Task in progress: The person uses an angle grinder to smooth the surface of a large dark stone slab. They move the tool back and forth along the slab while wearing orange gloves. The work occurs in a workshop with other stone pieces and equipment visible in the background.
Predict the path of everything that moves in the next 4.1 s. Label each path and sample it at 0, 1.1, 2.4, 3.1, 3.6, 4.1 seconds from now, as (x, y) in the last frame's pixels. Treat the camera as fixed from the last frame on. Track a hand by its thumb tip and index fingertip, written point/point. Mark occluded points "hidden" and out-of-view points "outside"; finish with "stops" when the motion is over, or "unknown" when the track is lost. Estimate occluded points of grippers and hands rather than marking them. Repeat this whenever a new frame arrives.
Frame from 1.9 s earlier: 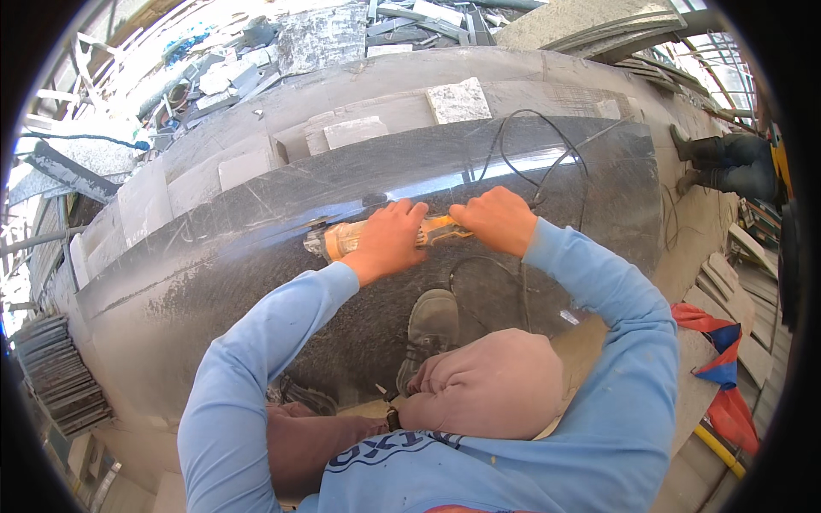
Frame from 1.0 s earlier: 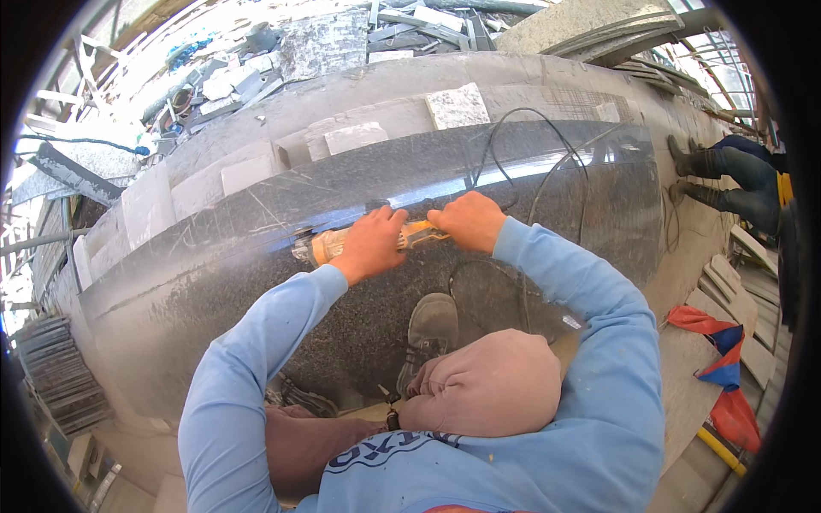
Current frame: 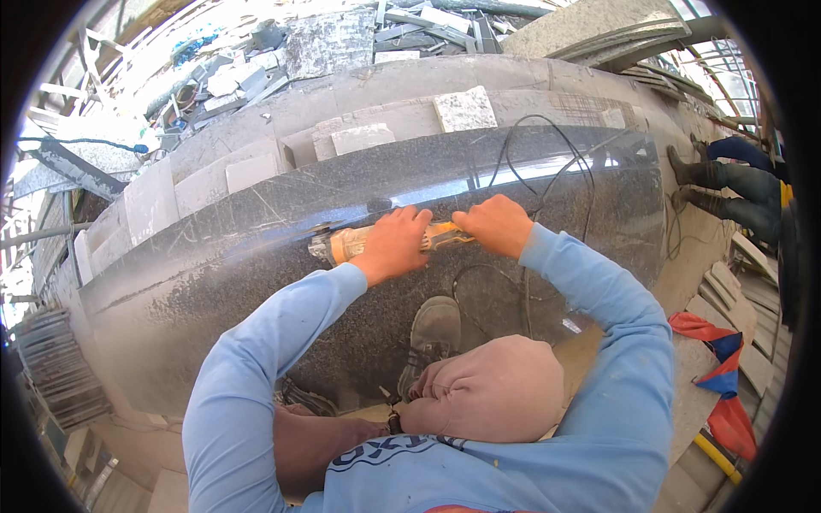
yellow corded angle grinder: (389, 240) (402, 238) (259, 271) (230, 238) (239, 242) (261, 245)
left hand: (421, 256)/(425, 218) (436, 256)/(439, 217) (279, 285)/(279, 249) (249, 250)/(245, 208) (256, 257)/(258, 216) (279, 261)/(282, 214)
right hand: (474, 231)/(467, 223) (489, 229)/(483, 222) (329, 261)/(317, 252) (305, 230)/(295, 215) (320, 242)/(308, 227) (351, 226)/(336, 214)

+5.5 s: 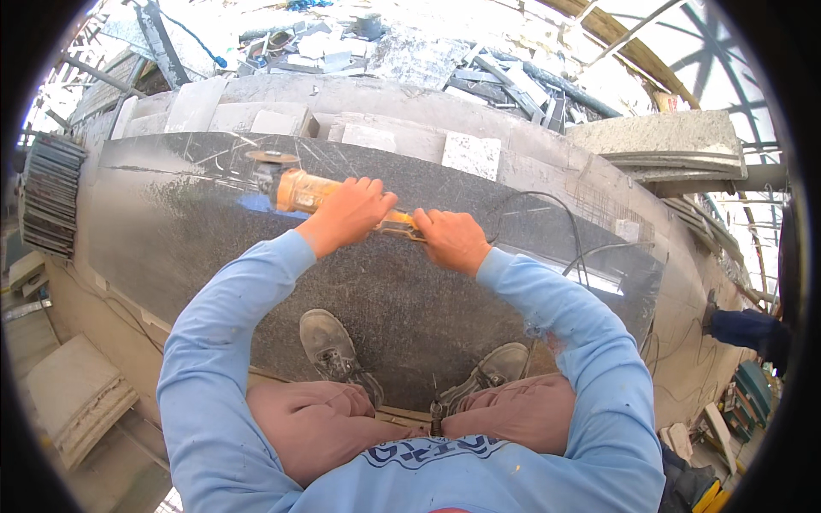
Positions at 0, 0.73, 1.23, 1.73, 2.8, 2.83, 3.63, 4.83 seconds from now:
yellow corded angle grinder: (351, 208) (359, 233) (359, 234) (353, 232) (349, 235) (349, 233) (361, 238) (367, 240)
left hand: (366, 224)/(384, 202) (368, 254)/(389, 226) (368, 257)/(389, 227) (365, 255)/(384, 225) (358, 257)/(379, 228) (361, 257)/(382, 228) (372, 261)/(393, 233) (377, 263)/(398, 235)
right hand: (427, 239)/(423, 221) (426, 261)/(424, 247) (424, 260)/(423, 248) (417, 258)/(413, 241) (411, 260)/(410, 250) (414, 261)/(413, 250) (427, 266)/(426, 257) (431, 271)/(431, 260)

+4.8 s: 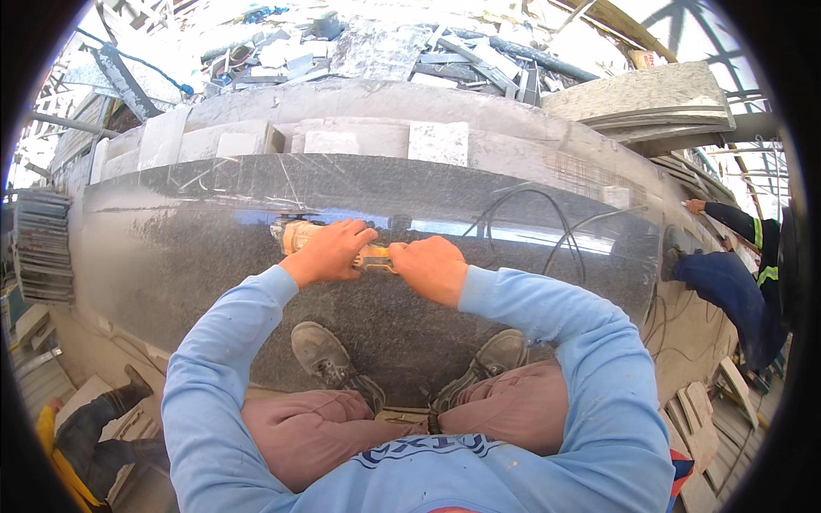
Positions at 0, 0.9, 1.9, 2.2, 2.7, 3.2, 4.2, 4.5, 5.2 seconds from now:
yellow corded angle grinder: (340, 248) (327, 242) (341, 246) (330, 237) (328, 239) (335, 240) (347, 244) (351, 246) (360, 247)
left hand: (355, 269)/(372, 237) (342, 263)/(357, 232) (358, 268)/(375, 236) (340, 260)/(358, 229) (331, 258)/(346, 230) (350, 263)/(366, 231) (349, 259)/(365, 232) (355, 264)/(373, 235) (380, 270)/(395, 238)
right hand: (408, 270)/(406, 259) (393, 259)/(390, 251) (409, 263)/(409, 255) (384, 255)/(386, 249) (374, 256)/(376, 250) (400, 259)/(398, 250) (394, 258)/(397, 255) (396, 263)/(398, 259) (434, 266)/(432, 258)

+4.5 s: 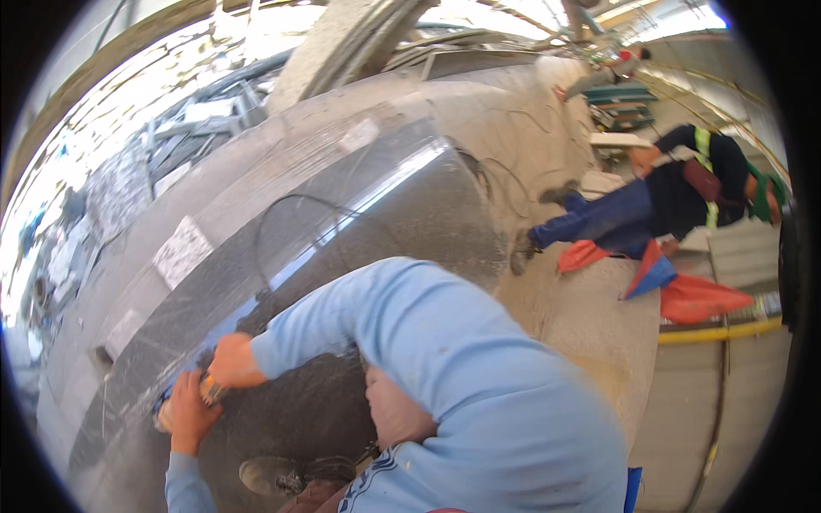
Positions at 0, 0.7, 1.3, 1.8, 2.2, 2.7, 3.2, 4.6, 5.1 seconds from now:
yellow corded angle grinder: (196, 398) (202, 393) (201, 392) (205, 388) (200, 392) (198, 392) (195, 392) (209, 385) (209, 384)
left hand: (214, 404)/(201, 375) (230, 392)/(215, 362) (229, 391)/(213, 362) (233, 387)/(218, 357) (226, 393)/(211, 362) (224, 392)/(209, 361) (222, 393)/(206, 362) (236, 386)/(221, 354) (237, 386)/(221, 354)
right hand: (232, 379)/(231, 374) (252, 359)/(245, 354) (249, 357)/(243, 352) (254, 354)/(248, 349) (246, 360)/(241, 356) (245, 358)/(239, 352) (241, 360)/(235, 356) (262, 353)/(254, 348) (260, 352)/(255, 347)

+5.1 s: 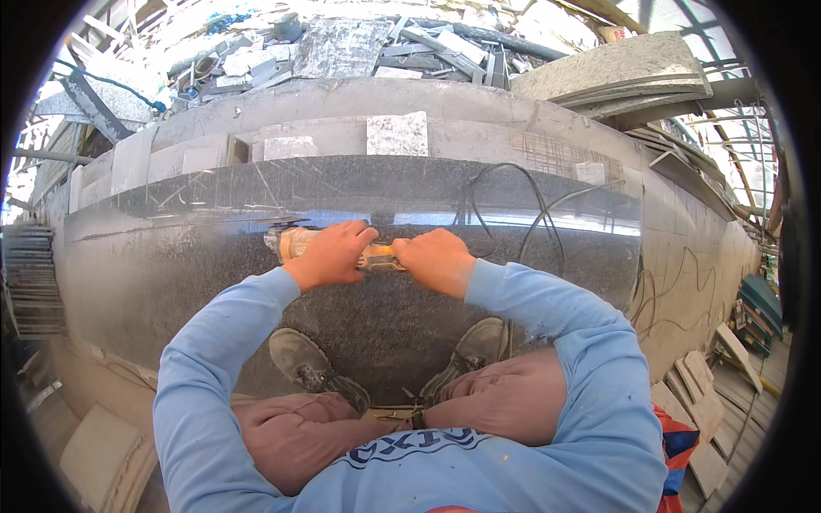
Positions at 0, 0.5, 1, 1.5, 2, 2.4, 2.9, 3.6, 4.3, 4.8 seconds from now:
yellow corded angle grinder: (339, 250) (332, 249) (328, 245) (337, 247) (344, 249) (352, 251) (348, 249) (358, 253) (355, 251) (364, 252)
left hand: (359, 271)/(373, 236) (350, 269)/(363, 234) (349, 266)/(362, 233) (357, 267)/(370, 234) (366, 270)/(380, 236) (373, 270)/(387, 238) (370, 269)/(383, 236) (377, 274)/(392, 240) (379, 273)/(393, 239) (386, 274)/(401, 240)
right hand: (411, 263)/(410, 255) (402, 260)/(400, 252) (398, 256)/(399, 249) (406, 257)/(406, 250) (416, 261)/(417, 254) (426, 265)/(425, 256) (423, 261)/(422, 254) (433, 268)/(432, 260) (432, 266)/(431, 258) (440, 268)/(440, 259)

